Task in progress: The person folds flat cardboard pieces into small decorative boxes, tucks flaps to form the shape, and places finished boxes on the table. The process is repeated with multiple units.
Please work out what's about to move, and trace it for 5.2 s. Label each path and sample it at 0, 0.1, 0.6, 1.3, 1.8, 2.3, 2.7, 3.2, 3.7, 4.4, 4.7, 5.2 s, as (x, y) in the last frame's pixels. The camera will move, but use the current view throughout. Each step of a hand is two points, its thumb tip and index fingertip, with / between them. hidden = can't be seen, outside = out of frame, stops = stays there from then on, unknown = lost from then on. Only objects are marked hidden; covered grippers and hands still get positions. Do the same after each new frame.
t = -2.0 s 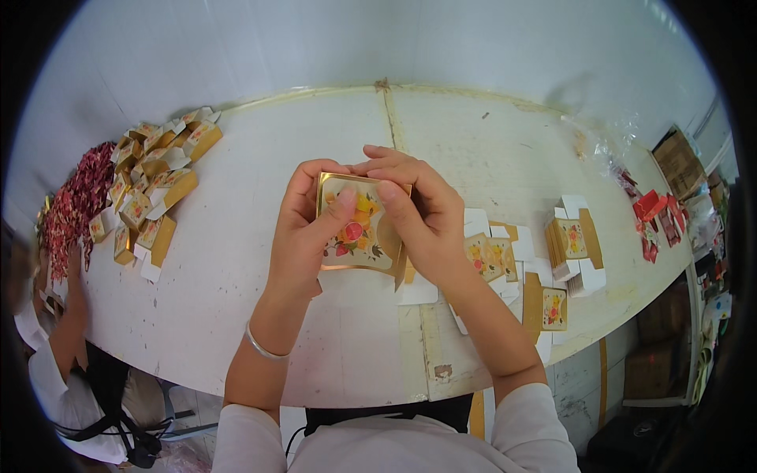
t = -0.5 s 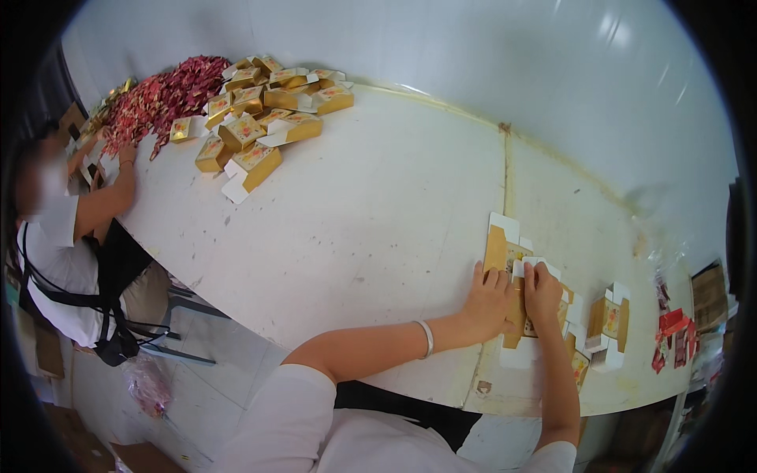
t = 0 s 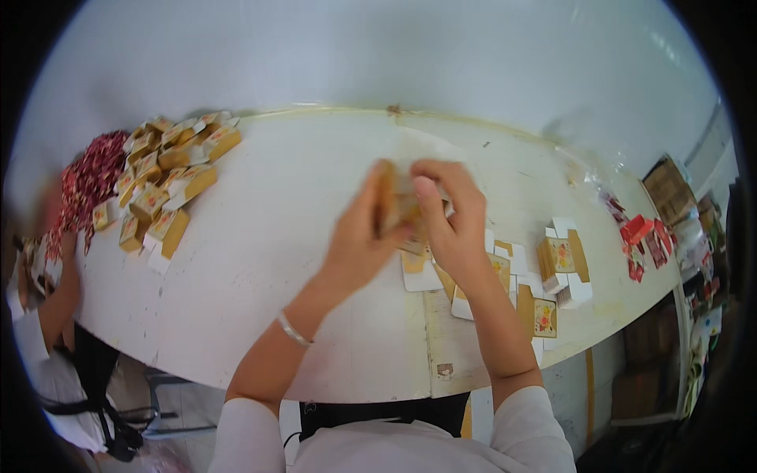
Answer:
gold floral cardboard box: (400, 203) (383, 197) (401, 226) (395, 234) (397, 245) (380, 226) hidden hidden hidden hidden hidden hidden
gold floral cardboard box: (418, 263) (418, 263) (418, 263) (418, 263) (418, 263) (418, 263) (418, 263) (423, 238) (405, 199) (407, 235) (390, 230) (403, 235)
left hand: (409, 224)/(373, 160) (391, 203)/(355, 140) (401, 226)/(383, 196) (399, 226)/(369, 153) (403, 242)/(384, 165) (382, 204)/(365, 175) (222, 153)/(173, 128) (427, 300)/(417, 254) (414, 228)/(385, 163) (410, 216)/(395, 182) (400, 201)/(376, 146) (413, 217)/(398, 161)
right hand: (428, 176)/(434, 168) (462, 168)/(470, 141) (444, 172)/(414, 169) (436, 200)/(400, 191) (414, 198)/(402, 185) (403, 202)/(392, 189) (443, 177)/(450, 173) (415, 210)/(425, 214) (409, 190)/(416, 198) (437, 190)/(424, 160) (426, 196)/(406, 181) (428, 187)/(415, 172)

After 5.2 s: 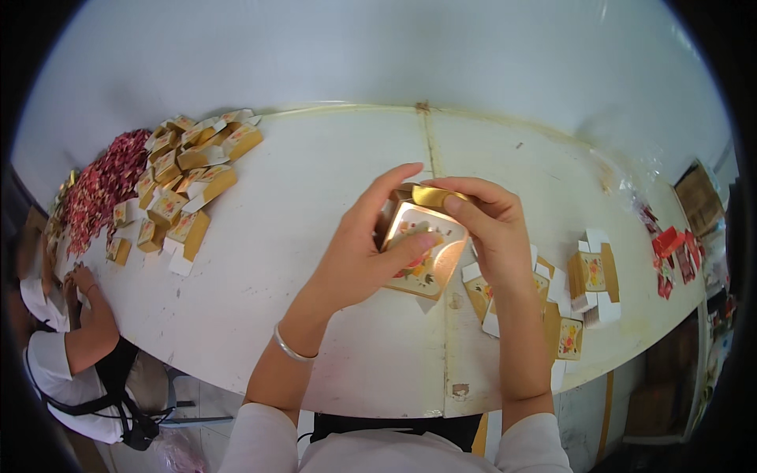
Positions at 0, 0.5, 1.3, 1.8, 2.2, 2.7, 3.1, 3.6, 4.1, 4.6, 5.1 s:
gold floral cardboard box: (423, 248) (394, 239) (174, 191) (174, 191) (174, 191) (174, 191) (174, 191) (174, 191) hidden hidden hidden
gold floral cardboard box: (535, 287) (535, 287) (512, 280) (449, 237) (442, 248) (431, 257) (437, 261) (423, 246) hidden hidden hidden
gold floral cardboard box: hidden hidden hidden (483, 299) (483, 299) (483, 299) (483, 299) (483, 299) (491, 296) (485, 280) (433, 235)
left hand: (431, 235)/(416, 171) (399, 203)/(392, 190) (491, 330)/(492, 280) (459, 254)/(423, 173) (441, 248)/(418, 207) (433, 236)/(412, 173) (437, 240)/(424, 183) (408, 211)/(397, 194) (374, 262)/(374, 227) (494, 305)/(464, 225) (445, 247)/(417, 182)
right hand: (449, 201)/(435, 184) (424, 209)/(416, 192) (518, 258)/(532, 265) (476, 195)/(489, 182) (464, 193)/(444, 177) (449, 216)/(430, 203) (452, 204)/(435, 192) (438, 209)/(424, 192) (484, 273)/(491, 263) (497, 226)/(502, 249) (508, 171)/(487, 159)

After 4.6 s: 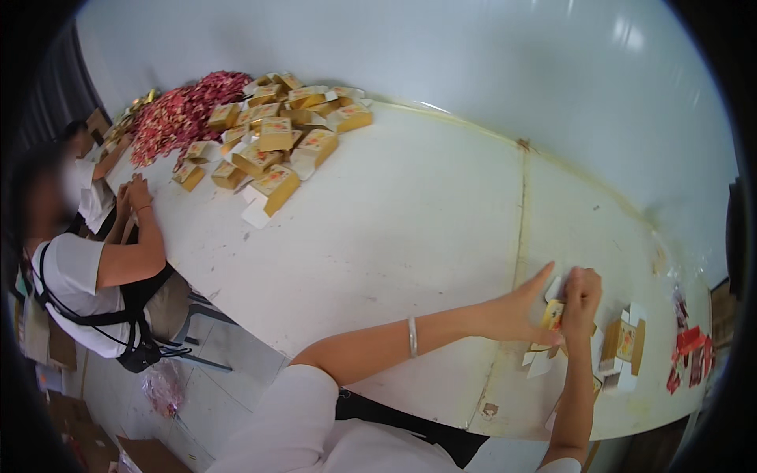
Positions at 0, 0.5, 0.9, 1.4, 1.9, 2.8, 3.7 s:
gold floral cardboard box: (554, 315) (537, 261) (528, 270) (526, 270) (529, 271) hidden hidden
gold floral cardboard box: (603, 321) (603, 321) (603, 321) (603, 321) (603, 321) (603, 321) (535, 265)
left hand: (552, 339)/(545, 263) (538, 274)/(528, 212) (523, 260)/(531, 229) (525, 256)/(514, 223) (533, 265)/(522, 190) (347, 113)/(325, 79) (556, 275)/(557, 255)
right hand: (571, 272)/(567, 294) (602, 228)/(586, 212) (554, 238)/(545, 212) (564, 237)/(542, 215) (547, 238)/(535, 218) (583, 263)/(585, 253) (569, 235)/(581, 227)

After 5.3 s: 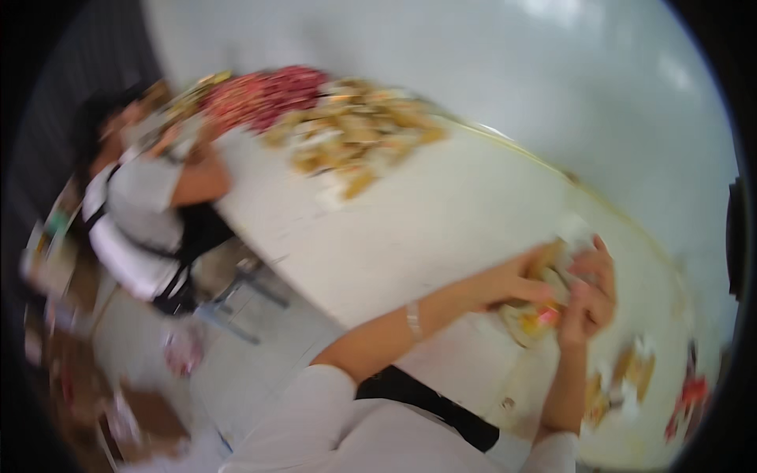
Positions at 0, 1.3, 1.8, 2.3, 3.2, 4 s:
gold floral cardboard box: (538, 305) (594, 293) (590, 295) (590, 297) hidden hidden
gold floral cardboard box: (596, 400) (596, 400) (596, 400) (596, 400) (566, 405) (577, 257)
left hand: (554, 290)/(567, 254) (569, 270)/(572, 211) (568, 284)/(581, 229) (548, 243)/(550, 230) (550, 386)/(576, 349) (569, 270)/(571, 201)
right hand: (574, 281)/(572, 289) (595, 284)/(596, 248) (590, 270)/(588, 253) (570, 263)/(568, 237) (579, 362)/(586, 375) (624, 260)/(629, 243)

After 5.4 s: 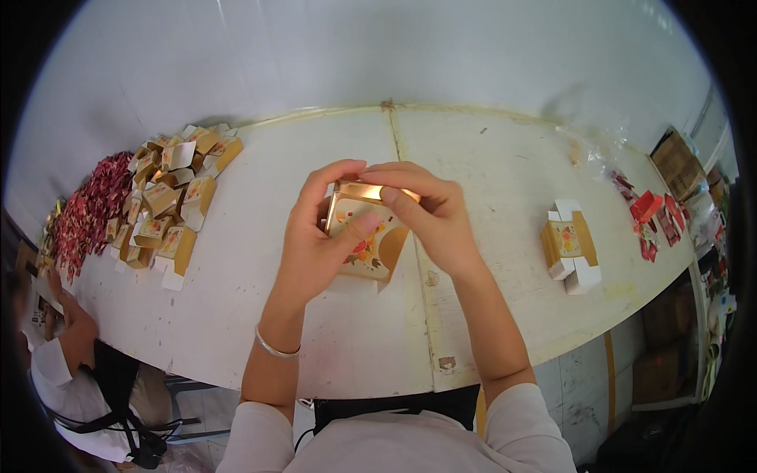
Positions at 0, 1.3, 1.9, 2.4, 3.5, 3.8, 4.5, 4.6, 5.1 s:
stack of flat gold box blanks: (569, 240) (526, 261) (510, 245) (513, 250) (527, 288) (532, 304) (486, 284) (487, 274) (485, 273)
left hand: (377, 213)/(360, 168) (511, 244)/(498, 249) (499, 262)/(476, 232) (507, 273)/(477, 239) (493, 321)/(515, 293) (483, 334)/(504, 313) (447, 298)/(440, 267) (449, 294)/(440, 259) (449, 289)/(433, 251)
right hand: (387, 196)/(367, 181) (534, 244)/(534, 251) (502, 274)/(514, 263) (496, 281)/(501, 276) (592, 287)/(579, 287) (587, 286)/(580, 286) (556, 269)/(550, 266) (562, 270)/(555, 265) (566, 270)/(561, 276)

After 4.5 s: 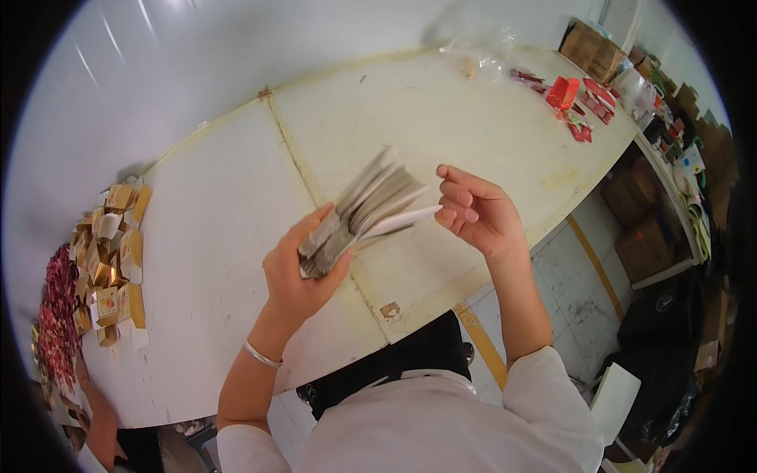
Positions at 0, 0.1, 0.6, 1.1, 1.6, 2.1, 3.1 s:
stack of flat gold box blanks: (352, 215) (351, 205) (349, 203) (306, 221) (266, 223) (270, 214) (322, 246)
left hand: (347, 247)/(316, 219) (346, 243)/(316, 212) (343, 238)/(307, 207) (276, 209)/(259, 208) (254, 226)/(218, 221) (284, 253)/(240, 225) (298, 235)/(297, 232)
right hand: (454, 174)/(445, 173) (463, 173)/(452, 170) (472, 172)/(467, 180) (346, 188)/(343, 201) (335, 191)/(337, 207) (312, 208)/(315, 218) (304, 226)/(304, 219)

